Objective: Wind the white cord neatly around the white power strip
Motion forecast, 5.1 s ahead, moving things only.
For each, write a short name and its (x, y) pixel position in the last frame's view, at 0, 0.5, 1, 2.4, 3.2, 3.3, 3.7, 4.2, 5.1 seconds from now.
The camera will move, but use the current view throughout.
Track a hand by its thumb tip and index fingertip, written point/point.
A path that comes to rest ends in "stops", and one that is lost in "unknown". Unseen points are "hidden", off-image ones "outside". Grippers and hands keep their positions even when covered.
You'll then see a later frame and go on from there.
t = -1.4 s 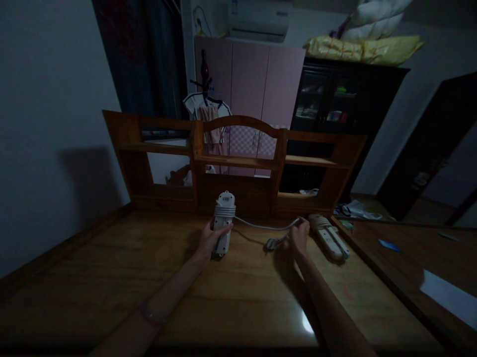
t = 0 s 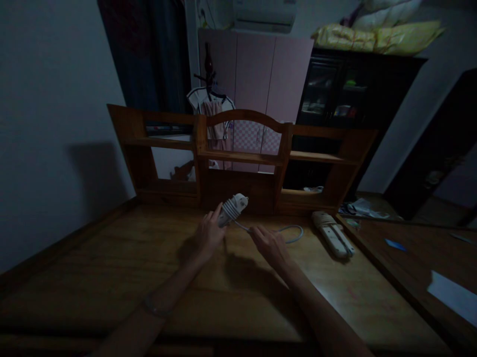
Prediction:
white power strip: (230, 212) (236, 227) (250, 236) (222, 210) (219, 209) (218, 209) (225, 211) (236, 221) (255, 244)
white cord with plug: (268, 232) (270, 232) (272, 232) (251, 222) (254, 222) (253, 225) (243, 232) (253, 227) (265, 241)
left hand: (227, 224)/(222, 205) (226, 232)/(245, 216) (242, 234)/(257, 225) (230, 217)/(222, 209) unknown
right hand: (253, 234)/(254, 236) (252, 237)/(256, 236) (263, 231)/(272, 232) (259, 228)/(258, 229) (266, 230)/(266, 233) (263, 231)/(265, 234) (252, 238)/(251, 239) (254, 237)/(251, 236) (266, 227)/(270, 235)

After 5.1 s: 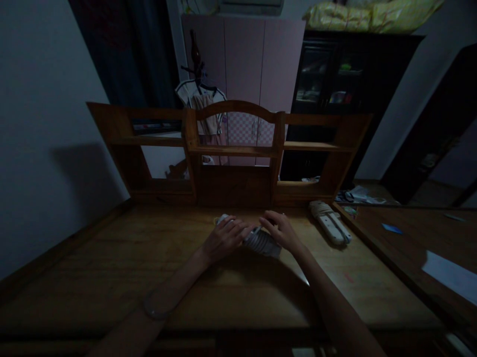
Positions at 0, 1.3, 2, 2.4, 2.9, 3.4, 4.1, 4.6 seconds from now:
white power strip: (251, 237) (248, 226) (242, 216) (242, 216) (242, 216) (242, 216) (237, 211) (232, 209)
white cord with plug: (261, 234) hidden (246, 217) (245, 216) (245, 217) (246, 217) (241, 217) (239, 220)
left hand: (240, 235)/(255, 228) (243, 238)/(242, 214) (244, 230)/(236, 209) (243, 229)/(232, 203) (243, 231)/(235, 206) (243, 232)/(235, 205) (239, 224)/(225, 202) (236, 221)/(220, 201)

